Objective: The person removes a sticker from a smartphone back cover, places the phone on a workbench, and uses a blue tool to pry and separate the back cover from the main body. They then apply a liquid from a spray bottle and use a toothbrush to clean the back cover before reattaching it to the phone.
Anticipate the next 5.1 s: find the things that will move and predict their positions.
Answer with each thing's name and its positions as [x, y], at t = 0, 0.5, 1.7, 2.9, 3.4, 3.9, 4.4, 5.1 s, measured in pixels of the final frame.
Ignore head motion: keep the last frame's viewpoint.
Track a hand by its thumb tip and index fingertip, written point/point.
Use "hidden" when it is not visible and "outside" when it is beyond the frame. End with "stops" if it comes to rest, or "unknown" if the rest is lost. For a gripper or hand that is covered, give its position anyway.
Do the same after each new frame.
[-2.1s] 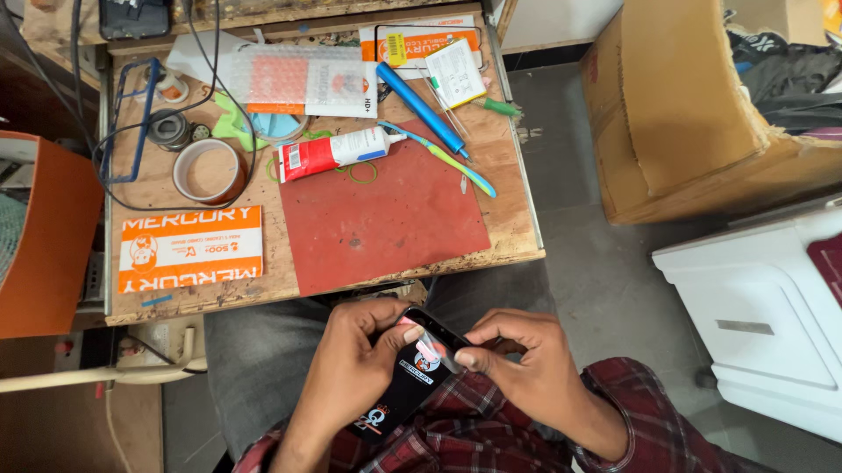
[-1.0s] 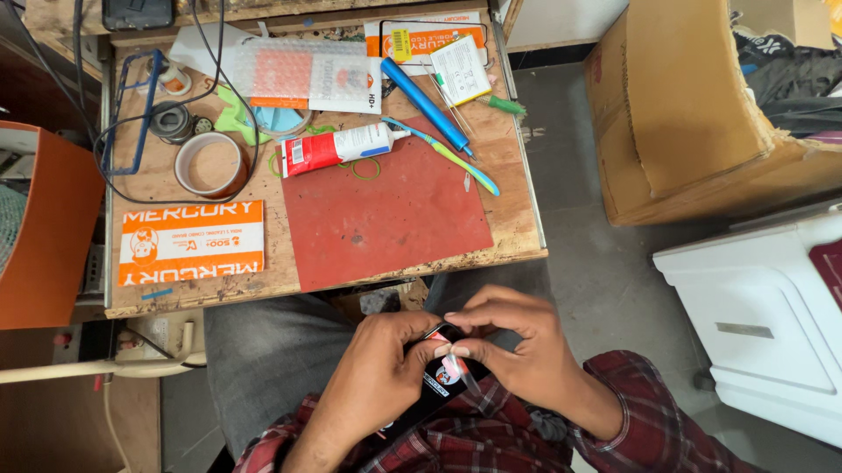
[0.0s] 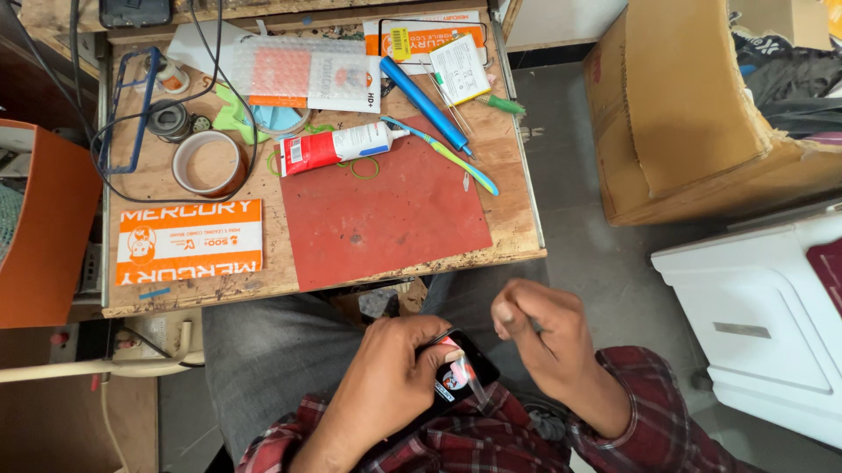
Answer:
smartphone with open back: [447, 381] [407, 389] [405, 383] [419, 365] [454, 330] [510, 282] [543, 251] [410, 223]
orange and white Mercury packet: [189, 242] [189, 242] [189, 242] [189, 242] [189, 242] [217, 248] [220, 221] [365, 241]
left hand: [455, 347]/[446, 342] [433, 335]/[424, 338] [422, 332]/[417, 333] [413, 321]/[419, 320] [441, 325]/[430, 280] [192, 268]/[170, 205] [157, 220]/[168, 200] [312, 236]/[314, 212]
right hand: [493, 298]/[499, 317] [463, 389]/[461, 333] [448, 402]/[439, 310] [464, 421]/[455, 347] [471, 339]/[468, 302] [518, 292]/[522, 268] [546, 260]/[554, 239] [427, 247]/[401, 225]

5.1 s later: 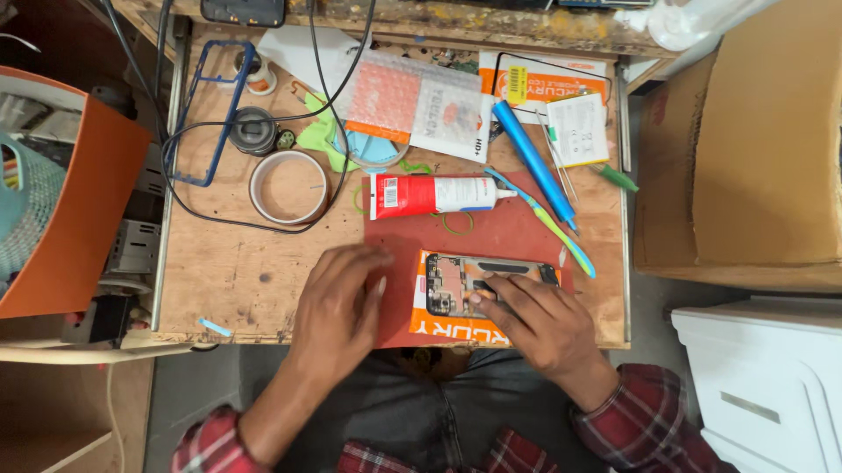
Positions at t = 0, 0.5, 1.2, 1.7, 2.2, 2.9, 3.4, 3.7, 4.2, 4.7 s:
left hand: [377, 286]/[386, 260] [435, 356]/[443, 289] [435, 350]/[439, 288] [435, 349]/[438, 289] [434, 349]/[440, 289] [433, 356]/[441, 291] [434, 357]/[438, 291] [435, 356]/[439, 290] [437, 353]/[441, 297] [429, 341]/[442, 301]
right hand: [500, 315]/[480, 291] [481, 314]/[479, 286] [480, 324]/[461, 298] [482, 322]/[457, 297] [491, 329]/[468, 303] [547, 329]/[532, 310] [514, 323]/[492, 303] [500, 320]/[473, 300] [497, 317]/[464, 297] [496, 317]/[457, 297]

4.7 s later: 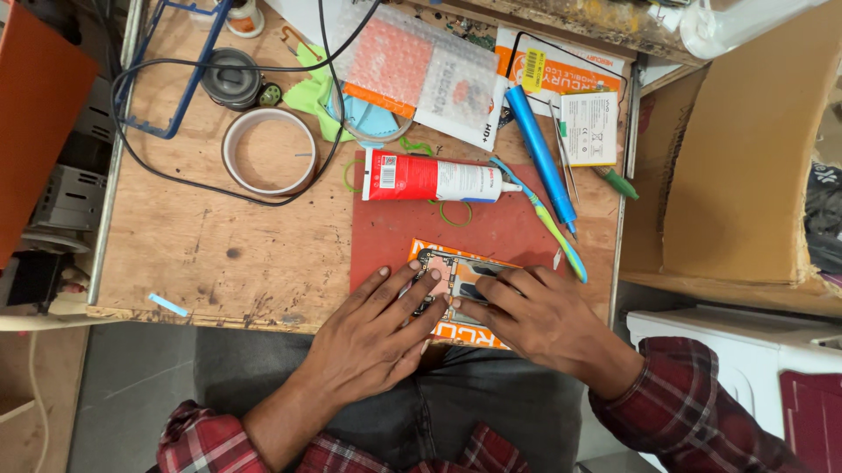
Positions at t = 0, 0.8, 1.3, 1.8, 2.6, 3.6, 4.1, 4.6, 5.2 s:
smartphone with open back: [474, 289] [474, 284] [476, 280] [485, 288] [490, 292] [468, 298] [464, 293] [475, 290] [460, 290]
white phone battery: [588, 129] [588, 129] [588, 129] [590, 123] [641, 133] [502, 304] [494, 299] [500, 296] [465, 310]
left hand: [422, 341]/[439, 301] [417, 343]/[441, 298] [418, 340]/[444, 293] [418, 337]/[444, 292] [477, 274]/[481, 253] [469, 258]/[469, 252] [467, 248]/[464, 239] [445, 324]/[446, 293] [434, 348]/[440, 299]
right hand: [493, 321]/[456, 298] [481, 327]/[456, 295] [475, 324]/[457, 292] [600, 140]/[626, 115] [648, 140]/[666, 126] [497, 301]/[499, 270] [487, 296]/[490, 264] [487, 293]/[499, 259] [462, 294]/[463, 278]

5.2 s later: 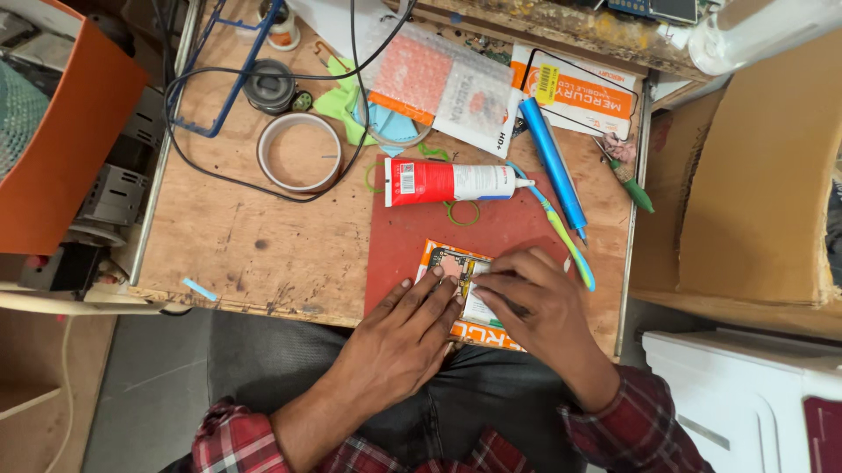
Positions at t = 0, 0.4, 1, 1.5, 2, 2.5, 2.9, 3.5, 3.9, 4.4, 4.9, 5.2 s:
smartphone with open back: [476, 289] [472, 286] [467, 277] [485, 286] [481, 283] [464, 268] [464, 267] [456, 266] [460, 268] [461, 270] [473, 297] [470, 310]
white phone battery: [482, 300] [466, 303] [463, 313] [541, 303] stops
black phone back cover: outside outside outside outside outside outside outside outside outside [211, 6] [392, 233] [485, 257]
black and silver motherboard cover plate: outside outside outside outside outside outside outside outside outside outside [386, 227] [479, 256]
left hand: [450, 345]/[457, 297] [449, 343]/[456, 296] [449, 343]/[455, 296] [450, 338]/[466, 283] [456, 340]/[469, 249] [444, 320]/[449, 236] [445, 319]/[452, 235] [321, 3]/outside outside [235, 112]/[65, 6] [353, 309]/[290, 240] [424, 301]/[413, 223]
right hand: [478, 293]/[480, 277] [474, 289]/[467, 274] [489, 307]/[467, 276] [500, 357]/[515, 262] [510, 331]/[517, 259] [488, 326]/[503, 248] [488, 321]/[500, 249] [488, 320]/[499, 248] [491, 322]/[505, 252] [493, 324]/[505, 253] [514, 342]/[524, 267] [562, 325]/[586, 252]

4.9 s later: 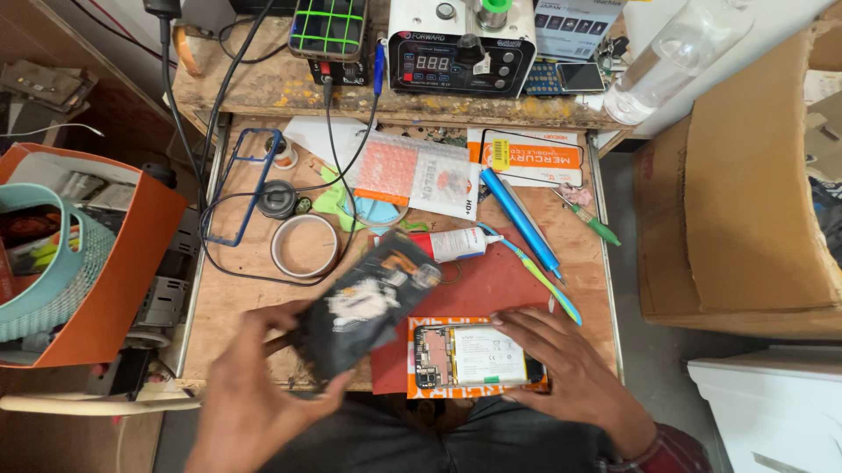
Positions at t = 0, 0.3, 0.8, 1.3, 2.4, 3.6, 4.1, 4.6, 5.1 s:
smartphone with open back: [476, 356] [475, 369] [475, 369] [475, 369] [475, 369] [476, 366] [472, 367] [464, 368] [474, 365]
black phone back cover: [364, 305] [454, 315] [456, 292] stops
black and silver motherboard cover plate: [360, 301] [449, 314] [457, 286] [465, 298] [432, 364] [426, 361] [423, 362] [423, 363] [429, 359]
left hand: [344, 375]/[286, 322] [411, 362]/[392, 294] [421, 324]/[426, 254] [411, 312]/[405, 302] [394, 395]/[386, 344] [419, 400]/[403, 329] [419, 399]/[404, 332] [422, 401]/[419, 359] [417, 398]/[420, 358]
right hand: [507, 394]/[499, 319] [544, 369]/[550, 298] [482, 309]/[483, 276] [473, 306]/[482, 293] [442, 364]/[444, 351] [428, 367]/[433, 334] [422, 366]/[435, 335] [426, 369]/[429, 349] [452, 349]/[452, 334]

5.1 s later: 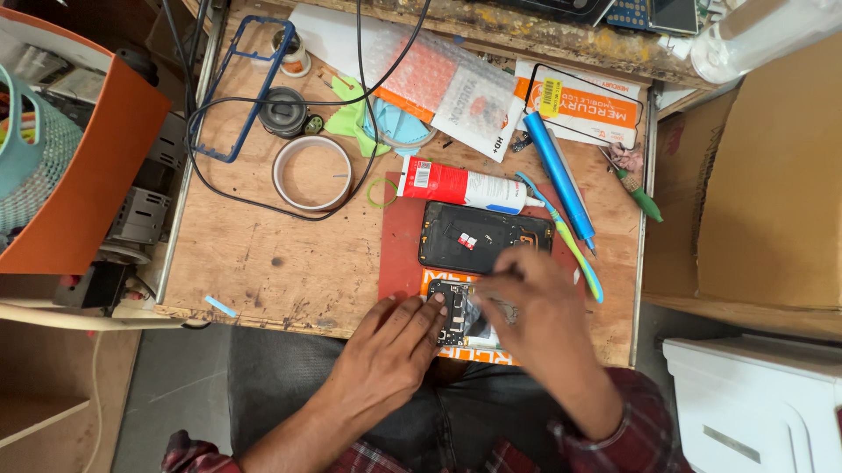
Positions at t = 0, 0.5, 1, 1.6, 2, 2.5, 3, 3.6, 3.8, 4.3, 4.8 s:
smartphone with open back: [479, 317] [493, 316] [494, 316] [494, 316] [494, 318] [493, 323] stops
blue electric screwdriver: [559, 177] [557, 173] [589, 180] [631, 236] [636, 241] [567, 270] [560, 272] [565, 276] stops
left hand: [430, 349]/[439, 308] [447, 362]/[443, 324] [451, 367]/[446, 324] [453, 367]/[450, 323] [448, 362]/[452, 323] [450, 344]/[435, 311] [442, 333]/[430, 319] [442, 334]/[431, 322] [442, 334]/[430, 323] [444, 334]/[429, 325] [447, 339]/[429, 324]
right hand: [476, 303]/[479, 288] [570, 231]/[592, 214] [631, 200]/[607, 193] [548, 233]/[572, 217] [553, 243]/[587, 217] [511, 296]/[532, 265] [503, 304]/[523, 276] [502, 308]/[523, 275] [500, 312]/[523, 279] stops

